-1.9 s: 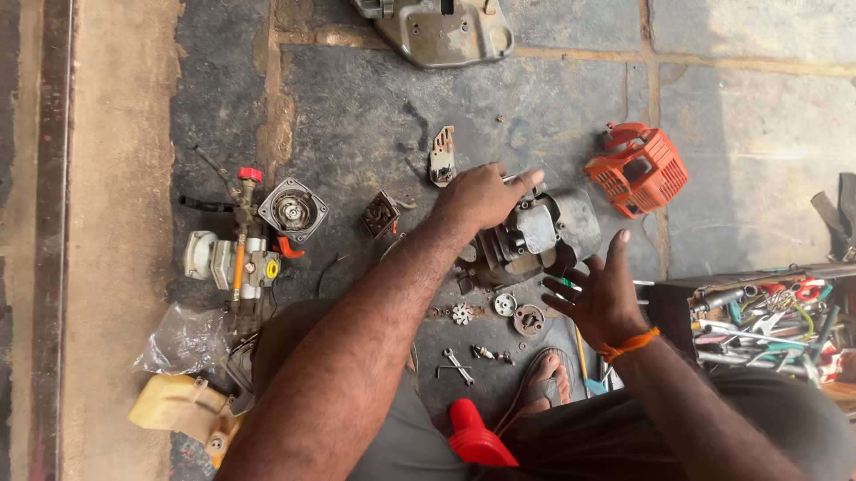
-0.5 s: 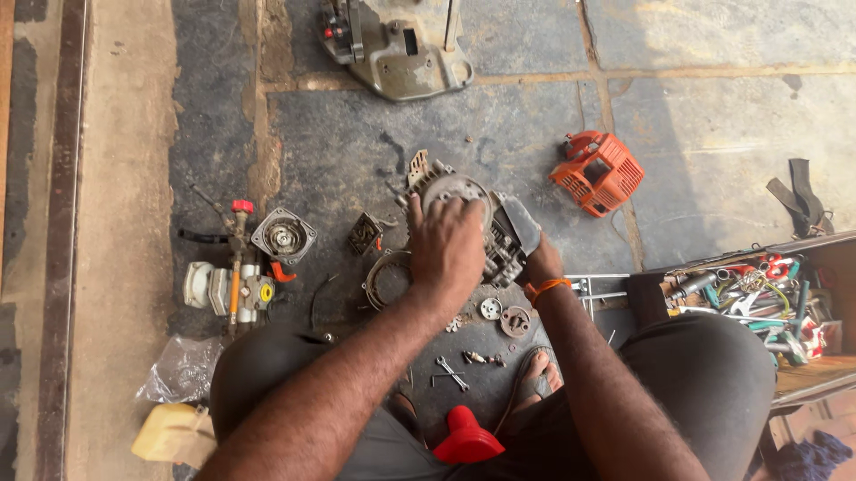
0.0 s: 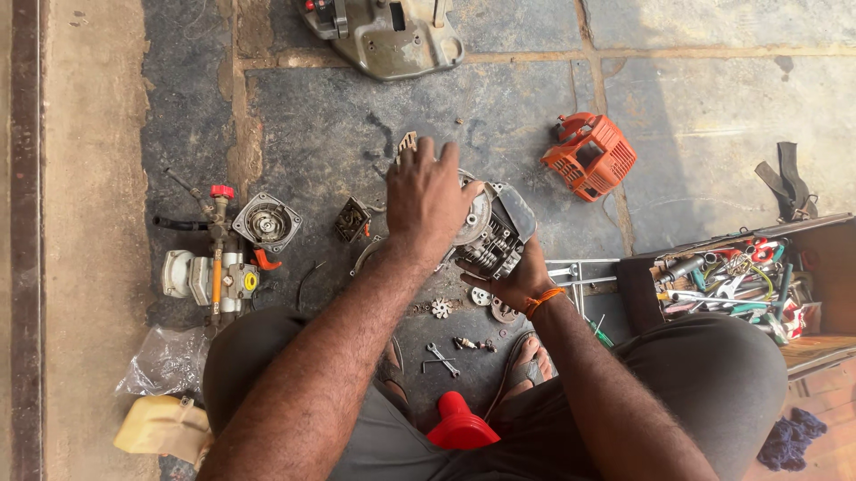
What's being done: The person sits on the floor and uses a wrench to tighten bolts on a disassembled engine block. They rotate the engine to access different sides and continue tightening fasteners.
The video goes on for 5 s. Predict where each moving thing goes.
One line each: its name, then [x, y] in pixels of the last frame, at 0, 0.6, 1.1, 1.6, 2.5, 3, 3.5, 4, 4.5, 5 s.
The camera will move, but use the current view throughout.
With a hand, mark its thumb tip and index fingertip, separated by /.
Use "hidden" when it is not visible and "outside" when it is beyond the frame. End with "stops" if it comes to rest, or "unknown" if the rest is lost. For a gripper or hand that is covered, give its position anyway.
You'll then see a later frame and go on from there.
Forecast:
small engine block with flywheel: [475, 224] [515, 249] [507, 250] stops
black ignition coil with lead: hidden hidden hidden hidden [297, 351] [297, 351] [288, 358] [291, 346] [188, 274] [525, 251]
left hand: [481, 188]/[446, 145] [517, 231]/[443, 180] [483, 143]/[421, 108] [417, 136]/[360, 112] [320, 327]/[354, 312] [336, 352]/[317, 354] [310, 342]/[281, 339] [310, 334]/[272, 326] [209, 277]/[169, 242] [484, 267]/[527, 212]
right hand: [525, 192]/[460, 208] [549, 225]/[508, 233] [610, 181]/[585, 199] [659, 186]/[630, 187] [649, 233]/[650, 202] [613, 227]/[628, 208] [620, 232]/[629, 195] [611, 260]/[615, 215] [567, 277]/[572, 225] [605, 273]/[583, 268]

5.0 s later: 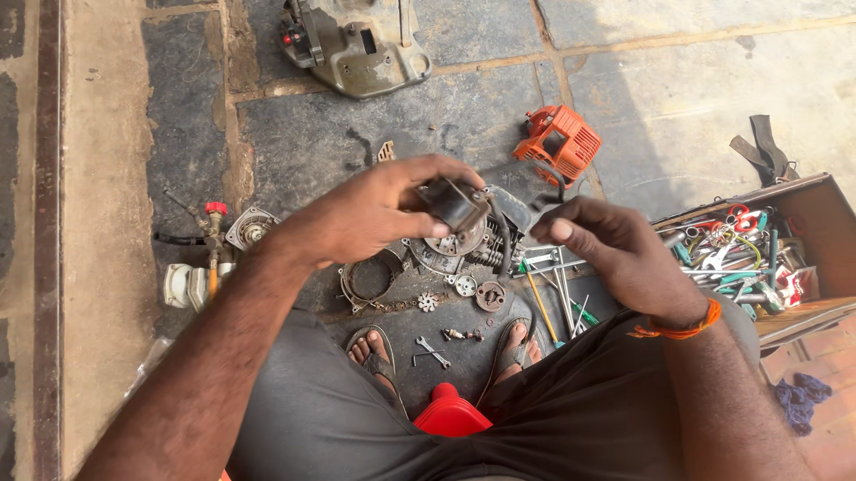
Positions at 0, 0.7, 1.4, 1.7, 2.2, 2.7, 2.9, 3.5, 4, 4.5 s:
small engine block with flywheel: [471, 240] [471, 240] [449, 214] [449, 219] stops
black ignition coil with lead: [455, 204] [510, 241] [513, 233] [504, 239] [502, 236] [497, 234] [496, 232] [497, 231] stops
left hand: [440, 238]/[473, 183] [509, 268]/[530, 245] [491, 246]/[519, 207] [492, 283]/[512, 208] [484, 282]/[497, 210] [484, 277]/[495, 213] [483, 273]/[492, 214] [483, 250]/[496, 213] stops
right hand: [554, 232]/[540, 234] [528, 251]/[524, 242] [534, 241]/[526, 242] [522, 244]/[519, 245] [522, 248]/[519, 245] [514, 247]/[515, 237] [511, 247]/[514, 235] [520, 257]/[525, 241] [509, 257]/[525, 248] [513, 258]/[528, 250]

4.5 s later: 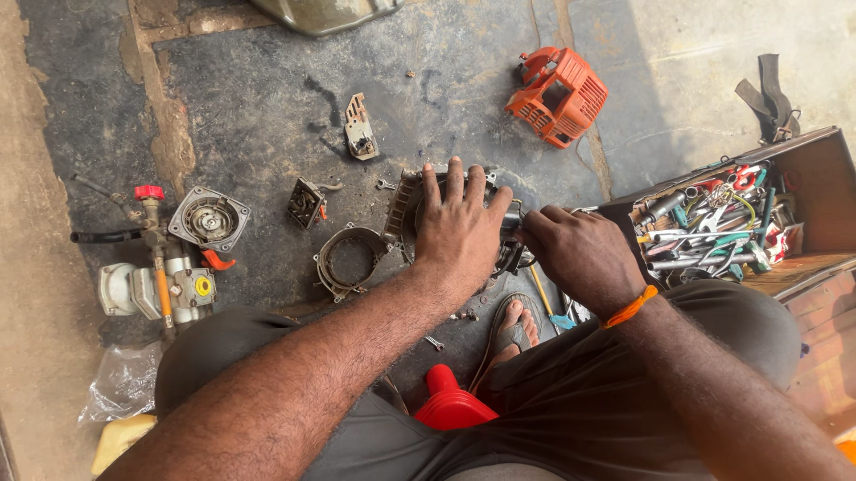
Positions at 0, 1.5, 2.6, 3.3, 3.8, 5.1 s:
left hand: [488, 228]/[498, 186] [490, 243]/[499, 183] [489, 241]/[500, 184] [487, 236]/[499, 180] [491, 237]/[503, 177] [470, 267]/[480, 167]
right hand: [517, 241]/[533, 230] [512, 240]/[535, 229] [518, 236]/[533, 230] [516, 235]/[535, 231] [516, 239]/[537, 226] [502, 245]/[508, 191]

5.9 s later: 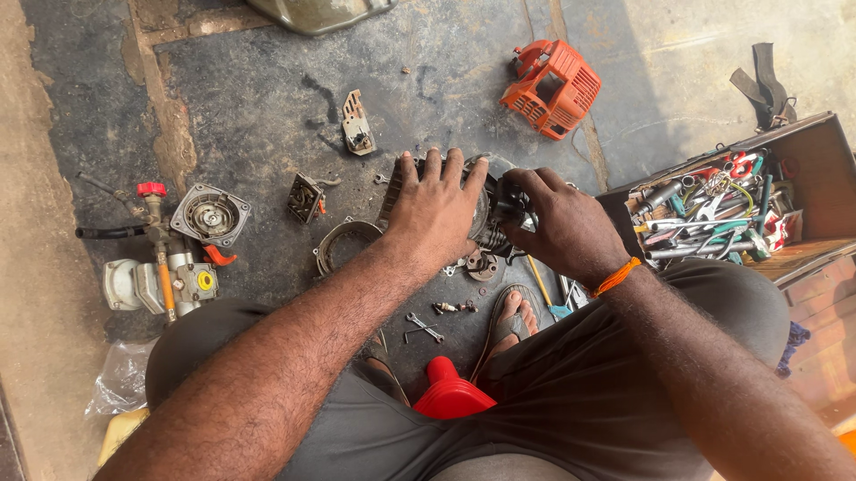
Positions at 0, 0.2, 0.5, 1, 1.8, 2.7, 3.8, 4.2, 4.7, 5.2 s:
small metal bolt: hidden hidden hidden hidden [532, 196] [511, 210] [518, 211] [517, 210] hidden hidden
left hand: [471, 254]/[479, 156] [470, 256]/[478, 159] [485, 242]/[486, 163] [487, 239]/[491, 170] stops
right hand: [504, 234]/[509, 178] [503, 233]/[507, 177] [501, 232]/[502, 177] [501, 233]/[507, 184] [542, 201]/[538, 193] [513, 221]/[519, 209] [525, 219]/[527, 208] [521, 222]/[522, 209] [522, 223]/[524, 210] [511, 228]/[513, 212]

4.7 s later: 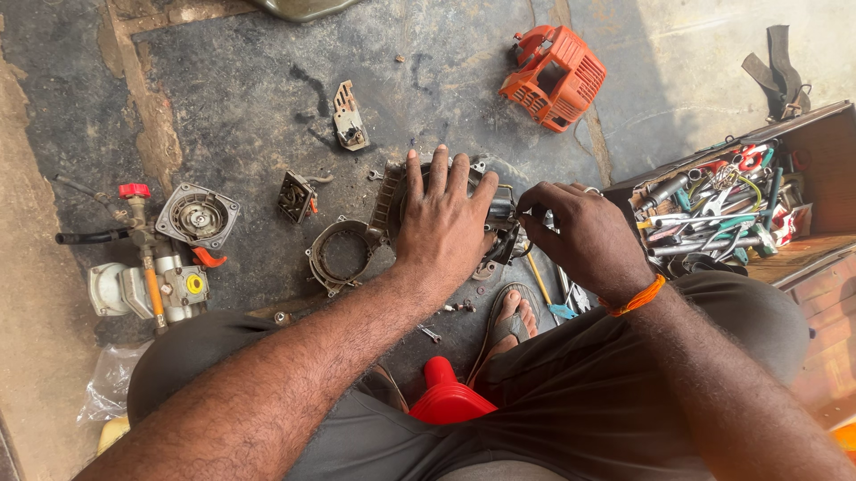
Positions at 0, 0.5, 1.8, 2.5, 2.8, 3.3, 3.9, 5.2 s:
small metal bolt: hidden hidden hidden hidden hidden [532, 209] [535, 208] [583, 177]
left hand: [490, 240]/[487, 172] [487, 241]/[487, 170] [492, 243]/[492, 165] [486, 238]/[493, 163] [490, 243]/[493, 166] [487, 245]/[488, 165] [439, 258]/[437, 161] [453, 263]/[446, 163]
right hand: [522, 225]/[523, 211] [509, 232]/[512, 215] [489, 229]/[495, 212] [493, 231]/[504, 214] [495, 237]/[503, 213] [543, 209]/[531, 194] [547, 209]/[540, 195] [594, 191]/[589, 175]

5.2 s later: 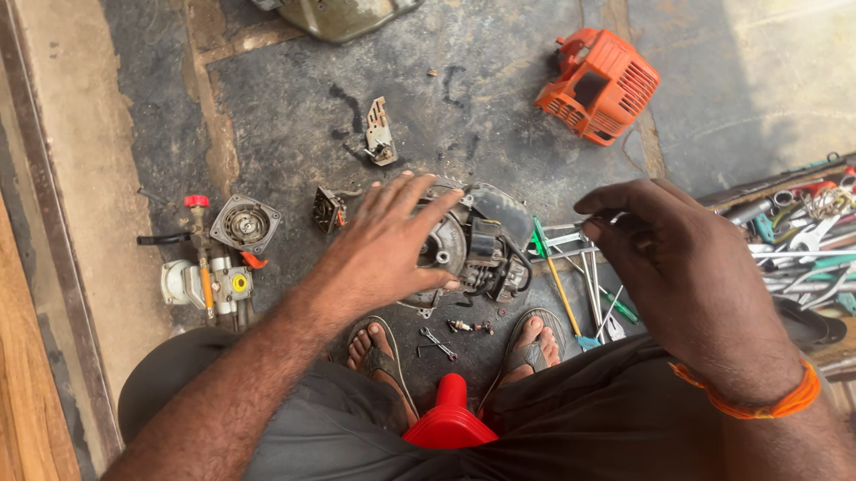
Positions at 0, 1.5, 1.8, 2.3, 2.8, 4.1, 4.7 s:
small metal bolt: [582, 218] [521, 241] [521, 239] [514, 236] hidden hidden hidden
left hand: [453, 290]/[454, 187] [433, 293]/[454, 199] [411, 283]/[460, 204] [417, 287]/[454, 203] [474, 264]/[480, 185] [493, 273]/[497, 187] [497, 272]/[504, 185]
right hand: [592, 235]/[591, 214] [523, 244]/[529, 232] [525, 245]/[525, 231] [515, 241]/[518, 226] [506, 246]/[515, 236] [522, 247]/[529, 232] [520, 248]/[548, 241]

